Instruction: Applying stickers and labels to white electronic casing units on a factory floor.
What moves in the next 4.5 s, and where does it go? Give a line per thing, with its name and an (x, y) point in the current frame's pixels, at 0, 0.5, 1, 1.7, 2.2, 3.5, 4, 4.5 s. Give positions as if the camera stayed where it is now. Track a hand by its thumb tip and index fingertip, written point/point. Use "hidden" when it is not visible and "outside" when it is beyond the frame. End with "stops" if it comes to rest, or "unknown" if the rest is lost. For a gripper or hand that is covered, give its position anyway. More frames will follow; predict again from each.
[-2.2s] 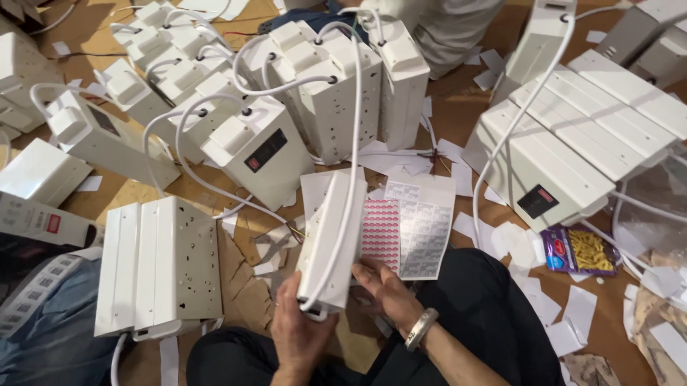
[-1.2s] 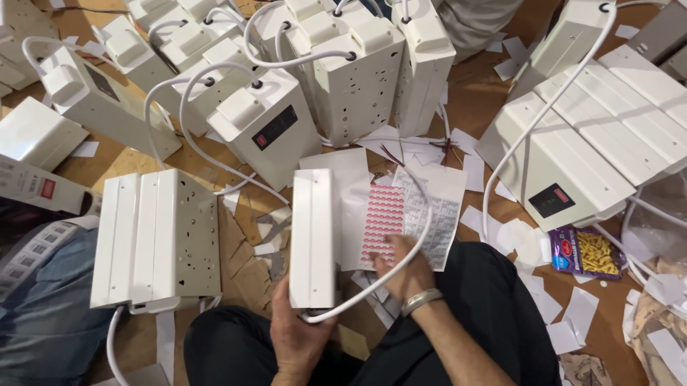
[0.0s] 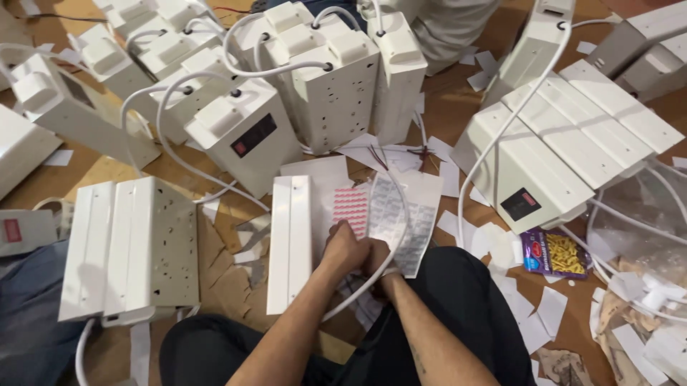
white casing unit with cable: (290, 242) (290, 242) (290, 242) (290, 242) (290, 242) (278, 236) (288, 242) (278, 234)
red sticker sheet: (350, 212) (342, 240) (194, 256) (210, 263) (208, 222) (281, 176) (277, 191) (282, 197)
left hand: (367, 240)/(349, 231) (349, 242)/(315, 208) (204, 256)/(210, 239) (220, 259)/(224, 246) (224, 235)/(224, 220) (276, 168)/(267, 146) (267, 174)/(263, 166) (254, 173)/(256, 166)
right hand: (358, 250)/(358, 246) (356, 265)/(345, 254) (448, 296)/(435, 253) (488, 141)/(469, 109) (334, 156)/(320, 144) (303, 154)/(296, 158) (305, 173)/(297, 175) (304, 179)/(301, 179)

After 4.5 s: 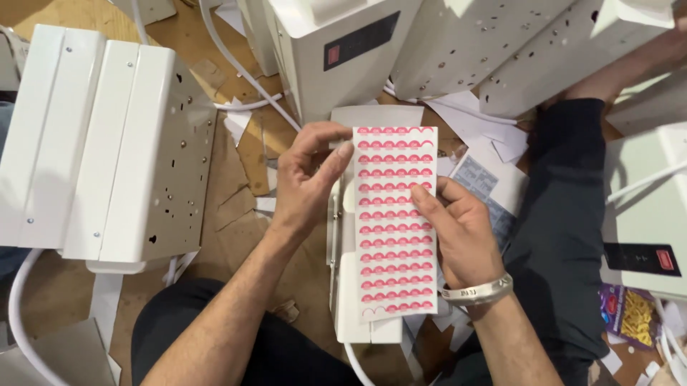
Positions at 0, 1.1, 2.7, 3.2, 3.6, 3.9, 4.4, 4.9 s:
white casing unit with cable: (349, 252) (326, 267) (417, 259) stops
red sticker sheet: (396, 221) (380, 266) (374, 291) (377, 285) (361, 271) (363, 267) (330, 250) (336, 254)
left hand: (346, 150)/(348, 136) (341, 267)/(305, 220) (358, 275)/(320, 238) (364, 274)/(329, 235) (348, 264)/(315, 226) (348, 262)/(329, 232) (311, 243)/(301, 216) (315, 220)/(290, 185)
right hand: (419, 190)/(407, 183) (408, 236)/(397, 232) (591, 158)/(586, 135) unknown

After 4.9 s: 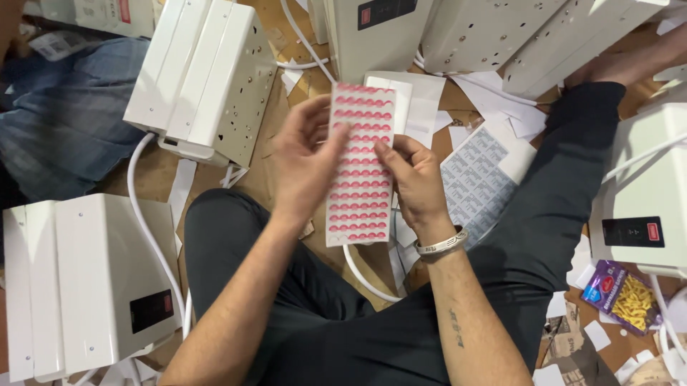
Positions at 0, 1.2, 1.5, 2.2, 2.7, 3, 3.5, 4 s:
red sticker sheet: (361, 164) (384, 193) (388, 200) (396, 208) (392, 208) (378, 201) (350, 205) (349, 209)
small red sticker: hidden (375, 122) (371, 131) (380, 143) (382, 145) (364, 134) (325, 123) (333, 134)
left hand: (346, 126)/(331, 99) (365, 165)/(362, 145) (364, 144)/(366, 128) (376, 157)/(375, 138) (375, 154)/(378, 138) (358, 138)/(361, 133) (323, 130)/(326, 124) (328, 136)/(329, 133)
right hand: (379, 148)/(373, 146) (396, 146)/(391, 145) (395, 152)/(388, 151) (397, 155)/(391, 148) (394, 157)/(386, 153) (394, 151)/(386, 148) (398, 150)/(387, 144) (406, 145)/(393, 148)

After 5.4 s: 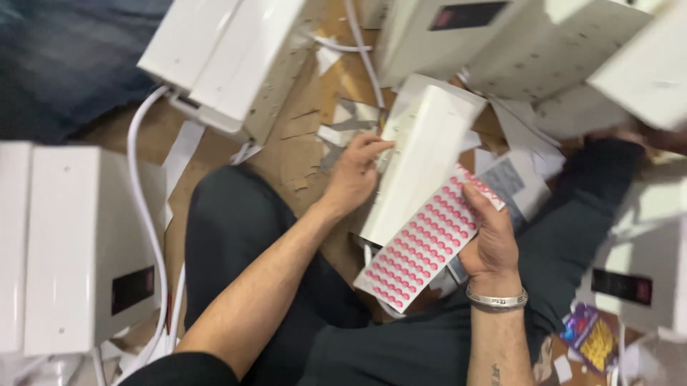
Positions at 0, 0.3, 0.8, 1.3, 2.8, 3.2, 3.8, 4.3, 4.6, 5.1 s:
white casing unit with cable: (419, 161) (419, 161) (436, 169) (442, 208) (432, 251) (436, 242) (439, 238) stops
red sticker sheet: (427, 238) (476, 260) (485, 270) (494, 257) stops
silver label sheet: (505, 184) (505, 184) (505, 184) (505, 184) (505, 184) (508, 236) (505, 228) stops
left hand: (369, 162)/(392, 143) (391, 148)/(390, 134) (473, 192)/(442, 107) (448, 254)/(434, 191) (488, 210)/(489, 138) (484, 189)/(485, 155) (480, 183)/(478, 152) stops
right hand: (477, 188)/(468, 175) (514, 230)/(527, 219) (486, 218)/(535, 203) (494, 203)/(458, 196) (489, 176)/(443, 169) (522, 177)/(541, 173) (531, 182)/(540, 168) (528, 182)/(537, 169) (529, 181)/(539, 168) (524, 187)/(573, 171)

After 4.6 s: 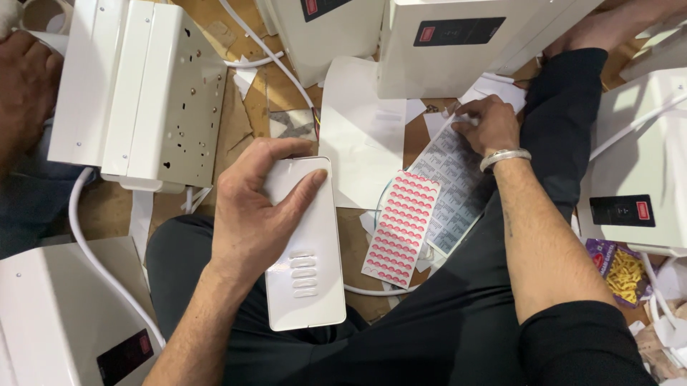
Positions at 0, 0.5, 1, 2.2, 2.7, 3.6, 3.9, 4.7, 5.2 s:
white casing unit with cable: (305, 244) (295, 247) (290, 252) (255, 278) stops
silver label sheet: (452, 182) (456, 181) (444, 188) (490, 150) (446, 128) (416, 169) (379, 148) (357, 152) (374, 147)
small silver label: hidden hidden hidden hidden hidden hidden hidden (367, 187) (505, 127)
left hand: (324, 176)/(310, 149) (318, 177)/(305, 148) (313, 175)/(299, 147) (296, 162)/(285, 133) (410, 126)/(410, 112) (390, 155)/(363, 65) (373, 132)/(343, 50) (366, 123)/(343, 56) (369, 131)/(350, 58)
right hand: (455, 129)/(460, 112) (456, 136)/(497, 101) (460, 143)/(481, 118) (563, 101)/(585, 77) (492, 73)/(572, 8) (458, 145)/(449, 121) (397, 163)/(419, 121) (380, 182)/(372, 165) (527, 131)/(533, 124)

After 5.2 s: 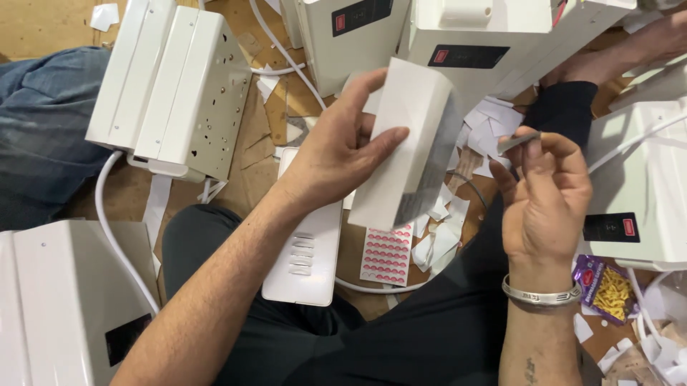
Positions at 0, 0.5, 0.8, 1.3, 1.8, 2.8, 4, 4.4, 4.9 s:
white casing unit with cable: (305, 236) (305, 236) (305, 236) (305, 226) (304, 241) (332, 239) (321, 233) stops
silver label sheet: (406, 145) (433, 114) (374, 212) stops
small silver label: (518, 140) (537, 116) (405, 165) (374, 150) (368, 146) (374, 152) (325, 194) stops
left hand: (402, 130)/(390, 67) (393, 124)/(384, 60) (307, 59)/(344, 31) (207, 90)/(236, 62) (353, 161)/(361, 141) (358, 165)/(345, 118) (316, 138)/(332, 115) stops
right hand: (538, 145)/(544, 140) (539, 147)/(562, 128) (388, 201)/(431, 138) (325, 216)/(386, 144) (325, 220)/(374, 154) (383, 169)/(372, 162) (331, 197)/(342, 189) stops

